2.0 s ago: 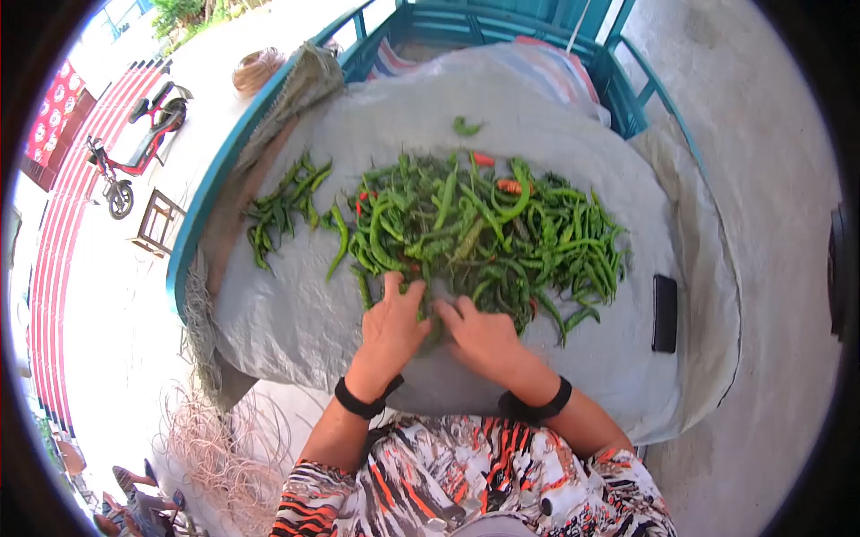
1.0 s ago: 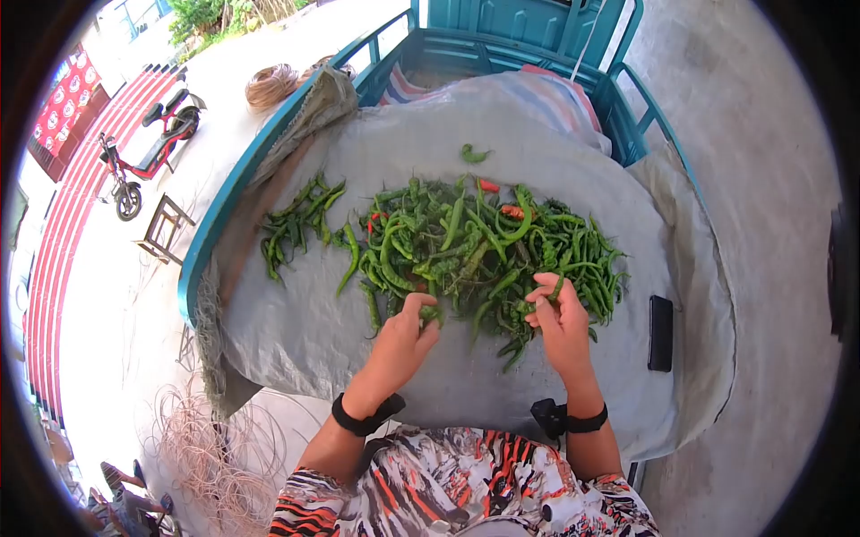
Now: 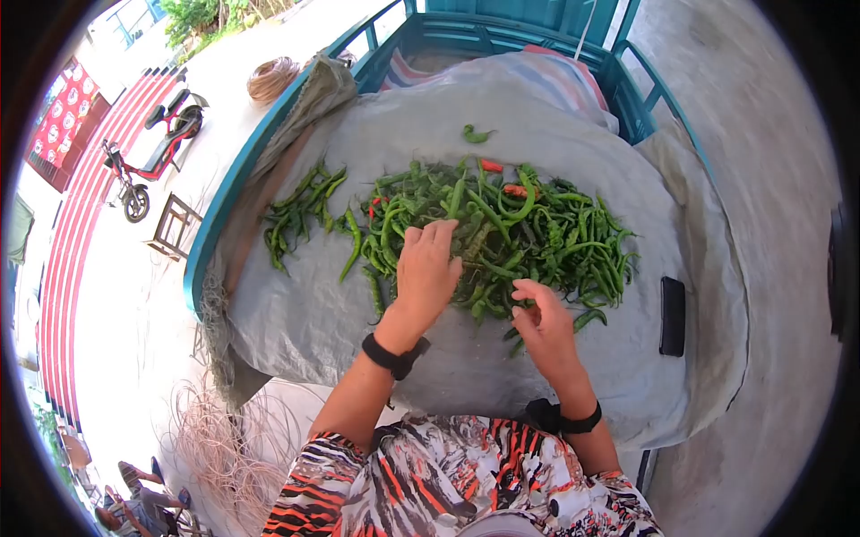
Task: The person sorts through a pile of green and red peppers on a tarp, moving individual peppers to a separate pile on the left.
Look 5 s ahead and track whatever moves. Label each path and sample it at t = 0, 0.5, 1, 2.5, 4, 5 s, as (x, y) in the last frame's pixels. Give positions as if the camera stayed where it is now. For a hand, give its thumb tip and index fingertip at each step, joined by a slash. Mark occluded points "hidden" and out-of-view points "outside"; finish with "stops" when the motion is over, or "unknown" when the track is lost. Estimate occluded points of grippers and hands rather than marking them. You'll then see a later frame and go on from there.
arched bright green pepper: hidden hidden hidden hidden (541, 269) (567, 273)
short light green pepper: hidden hidden hidden (418, 306) (447, 319) hidden
left hand: (451, 258)/(457, 222) (473, 318)/(484, 285) (397, 271)/(394, 220) (426, 311)/(421, 290) (428, 329)/(455, 316) (435, 294)/(446, 264)
right hand: (518, 313)/(519, 284) (499, 306)/(504, 272) (509, 298)/(520, 260) (507, 287)/(507, 271) (537, 290)/(543, 262) (511, 310)/(514, 283)

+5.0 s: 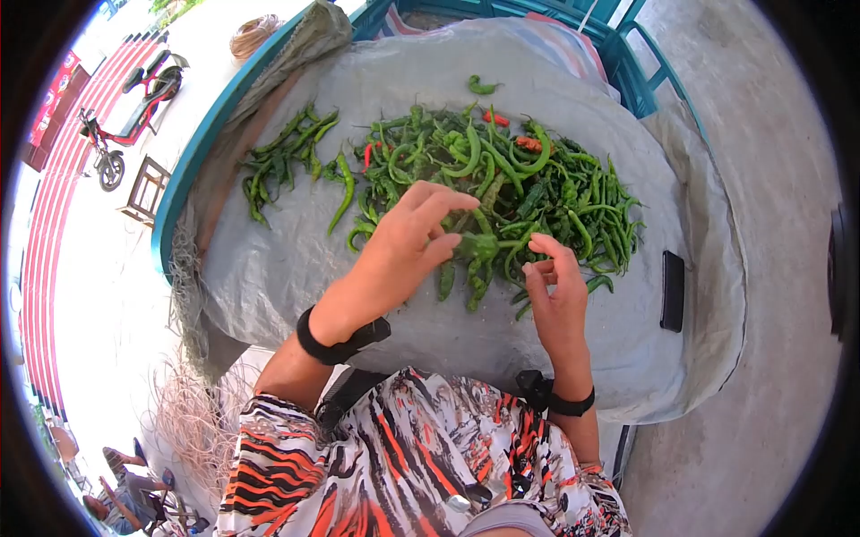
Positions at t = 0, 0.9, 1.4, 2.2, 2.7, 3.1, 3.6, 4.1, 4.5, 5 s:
long thick green pepper: hidden (412, 212) (412, 212) (412, 212) (412, 212) (412, 212) (407, 214) (404, 216) (403, 200) (433, 292)
slim olive green pepper: hidden hidden hidden hidden (485, 265) (434, 318) stops
small crumpled green pepper: hidden hidden hidden hidden (445, 246) (472, 267) (443, 273) hidden hidden hidden
left hand: (454, 244)/(470, 209) (478, 300)/(494, 277) (460, 286)/(475, 256) (447, 282)/(458, 242) (458, 264)/(458, 235) (462, 279)/(465, 258) (427, 245)/(427, 227) (387, 239)/(385, 214) (382, 218)/(383, 203) (445, 243)/(466, 214)
right hand: (530, 269)/(535, 238) (516, 296)/(527, 254) (525, 284)/(541, 248) (548, 258)/(560, 233) (513, 281)/(531, 240) (486, 290)/(486, 260) (517, 283)/(524, 253) (514, 336)/(506, 313) (506, 303)/(508, 266) (501, 304)/(499, 271)

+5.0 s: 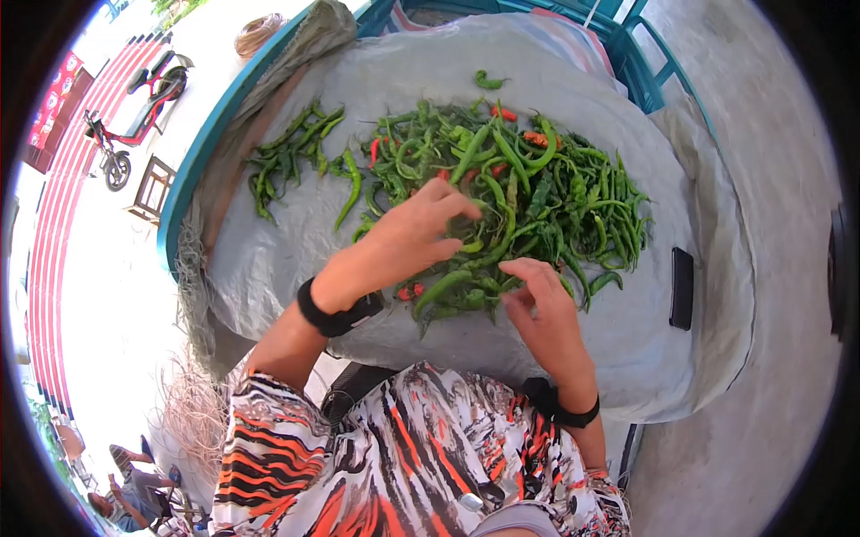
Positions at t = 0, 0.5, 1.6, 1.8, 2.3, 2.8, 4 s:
long hooked green pepper: (548, 152) (548, 152) (548, 152) (548, 152) (539, 178) (502, 270) hidden
left hand: (453, 238)/(473, 209) (470, 175)/(468, 176) (450, 201)/(462, 195) (500, 184)/(514, 164) (492, 182)/(511, 171) (463, 257)/(490, 247) (432, 266)/(469, 243)
right hand: (510, 301)/(507, 267) (519, 301)/(518, 272) (513, 301)/(511, 273) (516, 302)/(514, 274) (523, 302)/(520, 278) (521, 274)/(522, 249) (507, 269)/(522, 221)

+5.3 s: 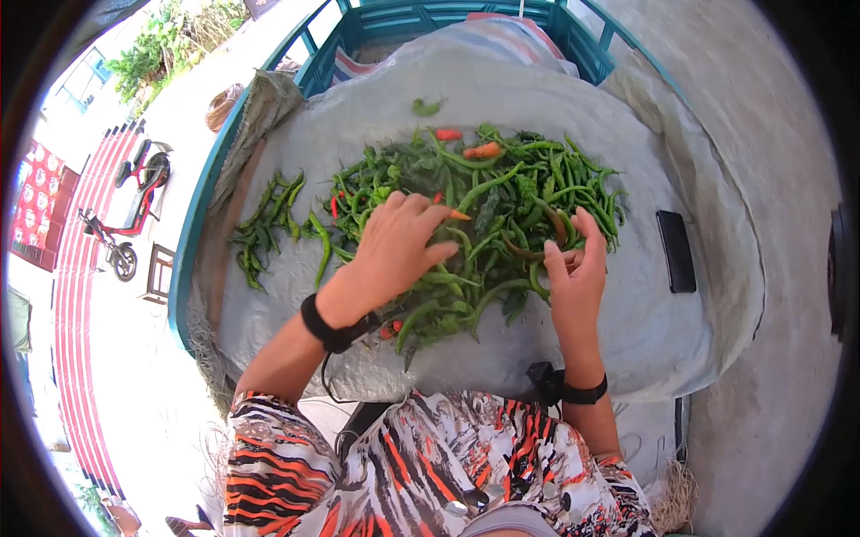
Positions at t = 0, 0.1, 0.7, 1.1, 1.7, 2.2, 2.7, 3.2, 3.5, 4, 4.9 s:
long pale green pepper: hidden hidden (484, 207) (479, 210) (456, 221) stops
handful of green peppers: hidden hidden hidden hidden hidden (572, 186) (546, 229) (526, 238) (524, 257) (513, 261) (522, 270)
left hand: (444, 242)/(448, 207) (452, 224)/(455, 186) (455, 218)/(464, 196) (434, 227)/(452, 210) (457, 335)/(483, 307) (482, 328)/(493, 295) (547, 259)/(525, 205) (513, 245)/(501, 214) (517, 255)/(515, 228) (499, 275)/(506, 253) (506, 271)/(502, 258)
right hand: (550, 245)/(575, 213) (539, 253)/(561, 217) (514, 270)/(522, 236) (564, 270)/(574, 240) (556, 184)/(573, 155) (561, 194)/(563, 186) (554, 246)/(550, 210) (597, 237)/(596, 209) (547, 268)/(540, 245) (613, 236)/(616, 210) (556, 284)/(546, 262)

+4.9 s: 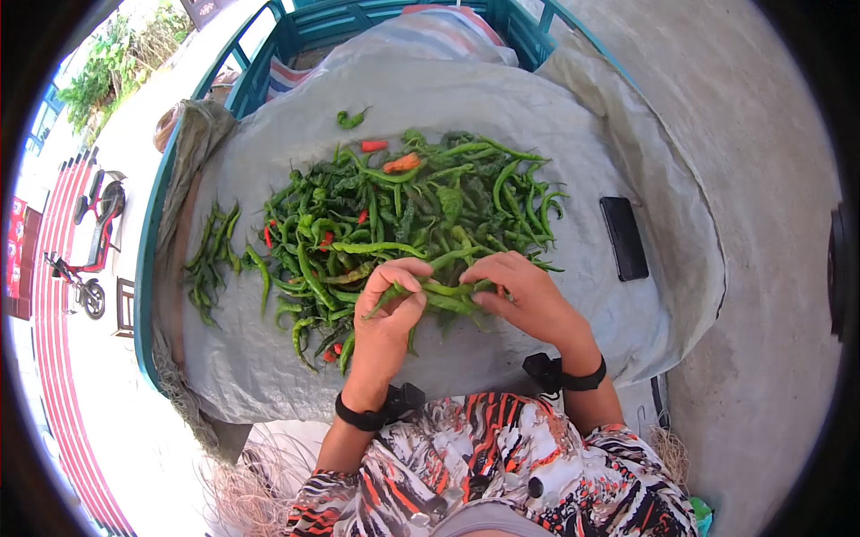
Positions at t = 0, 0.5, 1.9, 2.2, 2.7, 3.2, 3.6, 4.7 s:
handful of green peppers: (441, 293) (417, 283) hidden hidden hidden hidden hidden hidden
wrinkled dark green pepper: hidden hidden hidden hidden (505, 193) (441, 277) hidden hidden
slender green pepper: hidden hidden hidden hidden hidden (489, 261) (531, 200) (519, 180)
left hand: (422, 298)/(413, 289) (420, 295)/(414, 272) (414, 249)/(411, 242) (434, 287)/(436, 275) (442, 292)/(441, 271) (415, 262)/(411, 247) (448, 267)/(444, 240) (459, 255)/(449, 234)
right hand: (482, 299)/(468, 278) (505, 271)/(502, 224) (501, 259)/(504, 233) (488, 202)/(499, 181) (513, 206)/(508, 179) (499, 275)/(487, 246) (543, 222)/(558, 190) (534, 239)/(520, 218)

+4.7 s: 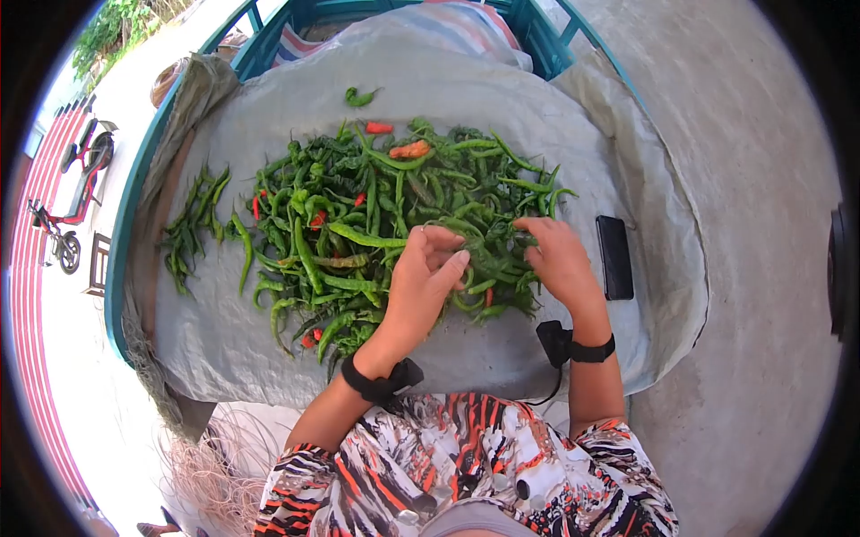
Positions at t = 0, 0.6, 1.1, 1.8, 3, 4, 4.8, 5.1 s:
long bent green pepper: hidden hidden hidden hidden hidden (424, 301) (406, 295) (434, 191)
twisted yellow-green pepper: hidden hidden hidden (464, 241) (464, 241) (460, 251) (503, 231) (465, 213)
left hand: (461, 254)/(452, 231) (384, 279)/(386, 249) (343, 301)/(345, 249) (351, 299)/(351, 254) (351, 296)/(349, 250) (409, 339)/(410, 326) (358, 327)/(365, 322) (400, 258)/(421, 243)
right hand: (533, 247)/(522, 224) (529, 239)/(532, 211) (438, 290)/(433, 254) (485, 231)/(490, 189) (440, 301)/(420, 283) (484, 298)/(470, 280) (532, 212)/(538, 193) (500, 293)/(486, 272)

